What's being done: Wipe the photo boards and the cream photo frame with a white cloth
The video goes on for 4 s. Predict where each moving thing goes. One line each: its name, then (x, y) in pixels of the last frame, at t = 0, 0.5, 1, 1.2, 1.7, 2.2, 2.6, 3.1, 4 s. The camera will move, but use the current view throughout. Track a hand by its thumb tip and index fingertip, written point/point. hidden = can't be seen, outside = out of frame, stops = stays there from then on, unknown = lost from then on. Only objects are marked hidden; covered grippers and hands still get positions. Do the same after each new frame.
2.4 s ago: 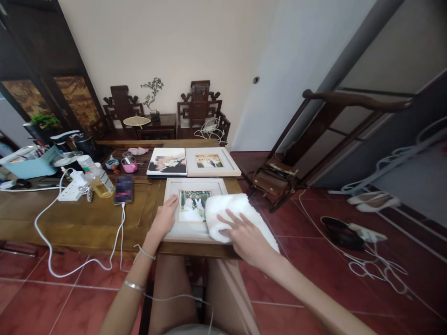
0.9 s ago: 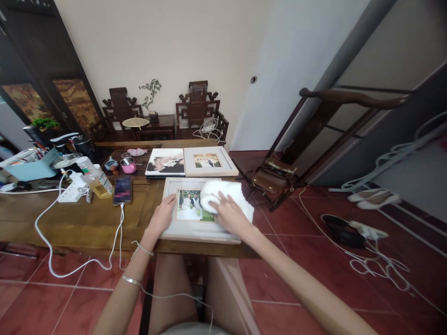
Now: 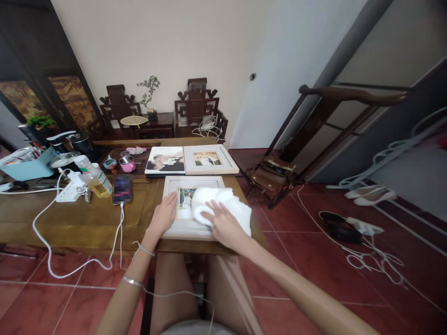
white cloth: (219, 207) (220, 205) (216, 190) (215, 181) (215, 228) (206, 192) (215, 215) (197, 203) (230, 186)
right hand: (217, 226)/(201, 212) (217, 223)/(201, 215) (211, 205)/(198, 195) (206, 194)/(196, 186) (221, 252)/(194, 242) (201, 208)/(187, 201) (217, 233)/(194, 226) (186, 222)/(173, 216) (229, 202)/(214, 199)

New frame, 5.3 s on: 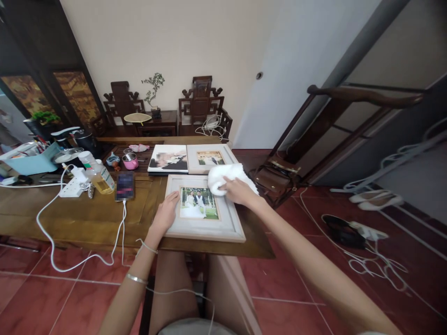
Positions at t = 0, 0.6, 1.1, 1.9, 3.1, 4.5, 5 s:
white cloth: (230, 180) (232, 209) (224, 195) (214, 178) (220, 213) (224, 177) (235, 228)
right hand: (231, 194)/(217, 192) (233, 227)/(213, 216) (221, 212)/(206, 203) (210, 191)/(197, 181) (221, 232)/(199, 227) (225, 191)/(209, 182) (245, 254)/(213, 243)

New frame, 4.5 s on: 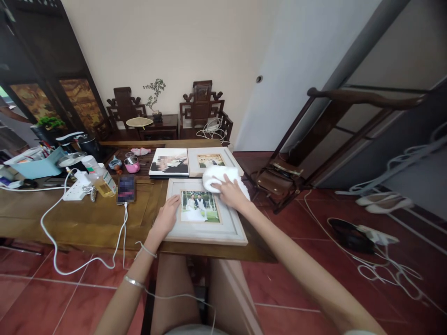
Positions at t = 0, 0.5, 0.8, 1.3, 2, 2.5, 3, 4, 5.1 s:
white cloth: (224, 181) (235, 232) (227, 193) (231, 217) (213, 189) (220, 214) (199, 207) (188, 184) (236, 174)
left hand: (169, 213)/(182, 199) (171, 211)/(182, 199) (178, 208)/(182, 197) (179, 207)/(182, 198) (179, 208)/(182, 198) (180, 207)/(183, 198) (173, 202)/(174, 189) (171, 214)/(183, 199) (170, 212)/(181, 199)
right hand: (225, 195)/(209, 185) (245, 257)/(213, 246) (234, 213)/(211, 202) (236, 240)/(209, 230) (212, 205)/(195, 197) (224, 234)/(200, 225) (194, 227)/(175, 219) (191, 195)/(175, 194) (236, 191)/(220, 185)

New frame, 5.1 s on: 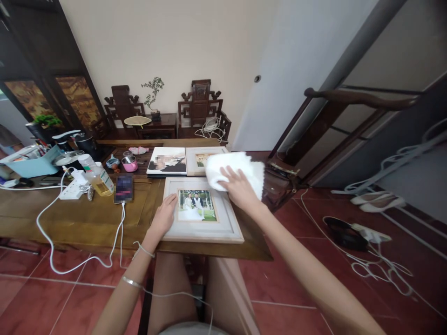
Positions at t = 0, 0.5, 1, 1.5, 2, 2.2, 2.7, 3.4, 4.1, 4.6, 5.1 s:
white cloth: (234, 173) (239, 232) (221, 182) (234, 234) (220, 186) (228, 215) (204, 230) (196, 229) (185, 181) (225, 189) (224, 209)
left hand: (168, 211)/(179, 198) (168, 211)/(180, 198) (168, 211)/(180, 198) (169, 211)/(180, 198) (168, 212)/(180, 198) (168, 211)/(180, 198) (170, 210)/(179, 198) (168, 201)/(172, 193) (167, 212)/(180, 201) stops
right hand: (234, 190)/(218, 184) (249, 256)/(220, 241) (220, 194)/(208, 185) (238, 259)/(211, 242) (216, 200)/(203, 192) (231, 235)/(210, 225) (194, 250)/(179, 243) (183, 249)/(173, 243) (183, 194)/(170, 190) (229, 204)/(212, 201) (225, 228)/(205, 217)

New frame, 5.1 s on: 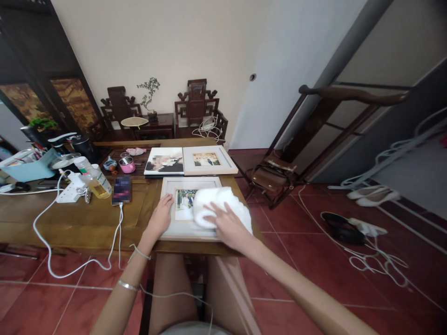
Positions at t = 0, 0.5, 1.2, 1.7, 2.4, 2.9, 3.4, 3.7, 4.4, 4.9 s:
white cloth: (221, 208) (220, 210) (211, 181) (212, 225) (222, 219) (211, 179) (214, 236) (205, 185) (214, 207) (195, 211)
left hand: (166, 210)/(176, 200) (166, 211)/(177, 199) (166, 212)/(177, 199) (166, 212)/(175, 198) (173, 208)/(177, 199) (169, 212)/(178, 199) (171, 210)/(177, 199) (167, 211)/(177, 199) (170, 208)/(176, 196) (167, 202)/(169, 191)
right hand: (222, 226)/(203, 217) (220, 229)/(201, 221) (209, 196)/(196, 189) (214, 246)/(190, 235) (225, 240)/(200, 234) (208, 195)/(194, 187) (218, 251)/(188, 250) (202, 200)/(187, 194) (214, 223)/(193, 217) (189, 231)/(172, 225)

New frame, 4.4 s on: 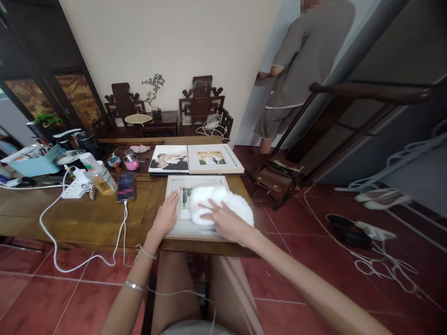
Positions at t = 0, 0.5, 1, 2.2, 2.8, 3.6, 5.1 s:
white cloth: (220, 207) (200, 210) (236, 197) (243, 228) (224, 225) (203, 221) (227, 187)
left hand: (174, 206)/(181, 195) (172, 200)/(173, 189) (170, 213)/(182, 198) stops
right hand: (220, 223)/(198, 216) (194, 230)/(177, 223) (244, 218)/(223, 206) (259, 249)/(228, 239) (222, 248)/(200, 238) (191, 240)/(180, 235) (226, 203)/(211, 192)

